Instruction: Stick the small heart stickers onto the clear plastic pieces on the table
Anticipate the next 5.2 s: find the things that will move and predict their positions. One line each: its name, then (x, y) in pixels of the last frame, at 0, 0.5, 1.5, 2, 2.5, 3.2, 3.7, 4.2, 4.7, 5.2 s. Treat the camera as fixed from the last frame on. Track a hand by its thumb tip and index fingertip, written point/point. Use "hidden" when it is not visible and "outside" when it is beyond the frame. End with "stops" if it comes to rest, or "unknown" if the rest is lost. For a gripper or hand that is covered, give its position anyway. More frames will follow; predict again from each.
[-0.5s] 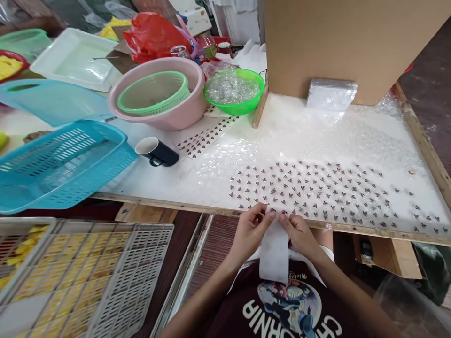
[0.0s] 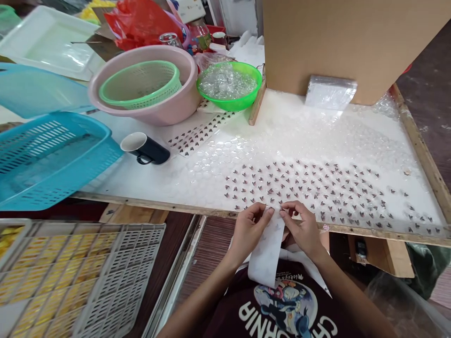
white sticker backing strip: (267, 246) (274, 246) (283, 227) (284, 225) (286, 226) (286, 228) (291, 234) (305, 228) (300, 225) (305, 213)
small heart sticker: hidden (284, 209) (383, 167) (382, 169) (396, 163) (385, 172) hidden hidden hidden hidden
left hand: (273, 210)/(269, 219) (282, 212)/(276, 223) (287, 207)/(280, 214) (289, 207)/(280, 213) (290, 207)/(280, 214) (290, 209)/(282, 215) (295, 205)/(290, 212) (306, 204)/(308, 203) (315, 209)/(315, 203) (307, 199)/(304, 204)
right hand: (283, 213)/(281, 212) (286, 207)/(293, 193) (385, 165)/(396, 159) (385, 167)/(392, 159) (395, 163)/(394, 164) (384, 172)/(388, 171) (384, 175)/(383, 176) (321, 211)/(317, 210) (315, 209)/(315, 209) (316, 204)/(316, 202)

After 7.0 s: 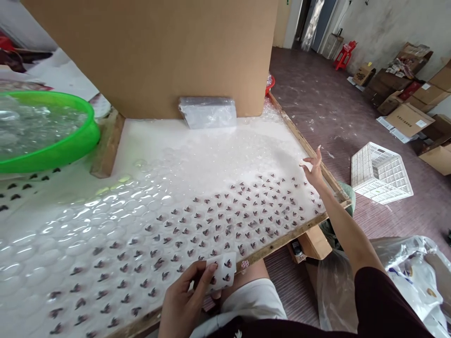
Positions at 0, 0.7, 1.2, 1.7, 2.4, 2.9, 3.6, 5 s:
white sticker backing strip: (222, 272) (223, 271) (222, 273) (222, 273) (230, 279) (228, 285) (242, 268) (235, 271)
small heart sticker: (302, 165) (311, 177) (305, 170) (303, 174) hidden hidden hidden hidden
small heart sticker: hidden hidden hidden hidden hidden (233, 253) (238, 240) (298, 164)
left hand: (216, 266)/(213, 276) (216, 265)/(214, 272) (215, 267)/(214, 275) (215, 267)/(214, 274) (223, 262)/(222, 276) (218, 263)/(217, 280) (233, 263)/(232, 273) (226, 265)/(226, 277)
right hand: (304, 165)/(316, 149) (313, 176)/(315, 165) (306, 171)/(306, 173) (304, 175)/(305, 174) (231, 262)/(242, 263) (236, 255)/(237, 254) (239, 241)/(248, 220) (298, 161)/(299, 164)

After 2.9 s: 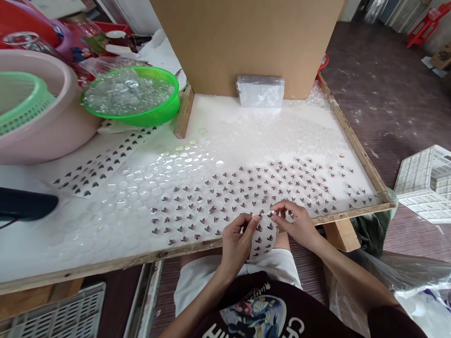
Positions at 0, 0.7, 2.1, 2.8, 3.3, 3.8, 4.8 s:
white sticker backing strip: (264, 237) (276, 228) (268, 230) (268, 225) (266, 233) stops
small heart sticker: (270, 214) (277, 205) (337, 153) hidden hidden hidden hidden
small heart sticker: hidden hidden hidden hidden (271, 211) (268, 207) (332, 153)
left hand: (258, 217)/(255, 230) (269, 222)/(266, 230) (262, 223)/(260, 232) (260, 217)/(258, 228) (260, 215)/(259, 223) (263, 218)/(263, 226) (260, 216)/(259, 226)
right hand: (272, 216)/(273, 217) (278, 205)/(286, 191) (338, 149)/(339, 153) (312, 172)/(308, 173) (273, 213)/(273, 215) (267, 208)/(273, 198) (333, 150)/(338, 146)

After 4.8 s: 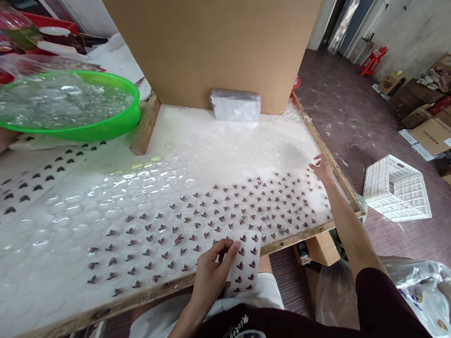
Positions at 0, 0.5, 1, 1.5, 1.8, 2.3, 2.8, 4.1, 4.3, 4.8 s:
white sticker backing strip: (245, 263) (245, 261) (243, 262) (246, 265) (237, 271) (233, 274) (236, 269) (182, 274) (179, 274) (178, 273)
small heart sticker: hidden hidden hidden hidden hidden hidden hidden (180, 181) (178, 188) (189, 189)
left hand: (238, 243)/(237, 254) (239, 243)/(236, 253) (236, 244)/(235, 255) (237, 247)/(237, 258) (226, 253)/(225, 266) (222, 256)/(221, 269) (229, 254)/(231, 252) (164, 267)/(169, 281) (161, 267)/(167, 280) (160, 268)/(165, 280)
right hand: (310, 164)/(314, 160) (309, 162)/(312, 164) (305, 172)/(306, 165) (295, 187)/(295, 175) (281, 200)/(277, 189) (266, 205)/(263, 200) (237, 254)/(244, 255) (187, 179)/(196, 164) (183, 184)/(188, 168) (196, 185)/(194, 173)

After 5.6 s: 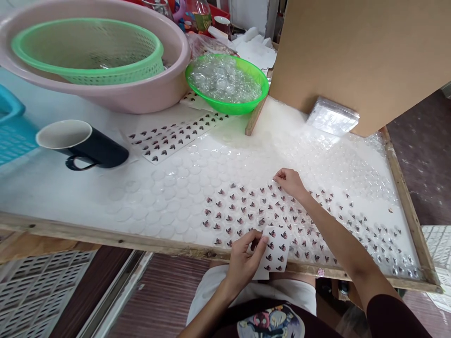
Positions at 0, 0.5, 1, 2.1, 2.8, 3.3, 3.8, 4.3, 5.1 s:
white sticker backing strip: (275, 250) (271, 248) (262, 248) (255, 246) (254, 247) (253, 246) (251, 255) (244, 264) (228, 296)
small heart sticker: hidden hidden (270, 226) (252, 184) (262, 179) (261, 184) (256, 184) (256, 184) hidden
small heart sticker: hidden hidden hidden hidden hidden hidden hidden (251, 242) (190, 231)
left hand: (264, 238)/(262, 250) (259, 234)/(257, 246) (258, 229)/(256, 240) (245, 234)/(243, 248) (246, 234)/(242, 249) (244, 234)/(242, 248) (246, 234)/(248, 230) (240, 234)/(241, 244) (222, 272)/(220, 289)
right hand: (275, 178)/(275, 181) (272, 191)/(272, 197) (272, 227)/(271, 227) (256, 183)/(252, 172) (265, 177)/(265, 180) (264, 181)/(265, 181) (258, 232)/(263, 238) (256, 237)/(259, 239) (206, 222)/(218, 198)

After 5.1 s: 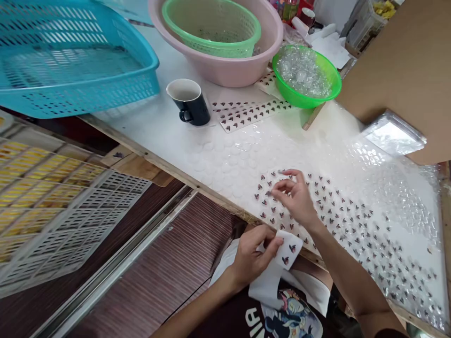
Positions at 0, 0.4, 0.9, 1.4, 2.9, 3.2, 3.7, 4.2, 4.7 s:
white sticker backing strip: (282, 257) (270, 257) (264, 257) (262, 255) (250, 249) (249, 249) (244, 243) (252, 247) (249, 252)
small heart sticker: (269, 193) (239, 202) (238, 204) (238, 203) (238, 203) (238, 203) (238, 203) (238, 203) hidden
small heart sticker: hidden hidden hidden hidden (264, 214) (264, 209) (251, 211) (262, 208) (237, 193)
left hand: (279, 237)/(273, 249) (268, 237)/(262, 250) (261, 236)/(256, 249) (260, 235)/(255, 248) (252, 215)/(251, 226) (253, 215)/(249, 227) (249, 214)/(244, 227) (256, 221)/(249, 234) (255, 229)/(246, 243)
right hand: (273, 191)/(283, 175) (243, 201)/(244, 184) (244, 201)/(237, 186) (248, 189)/(249, 192) (267, 215)/(267, 214) (269, 208)/(270, 211) (256, 212)/(254, 195) (268, 205)/(272, 189) (239, 190)/(242, 175)

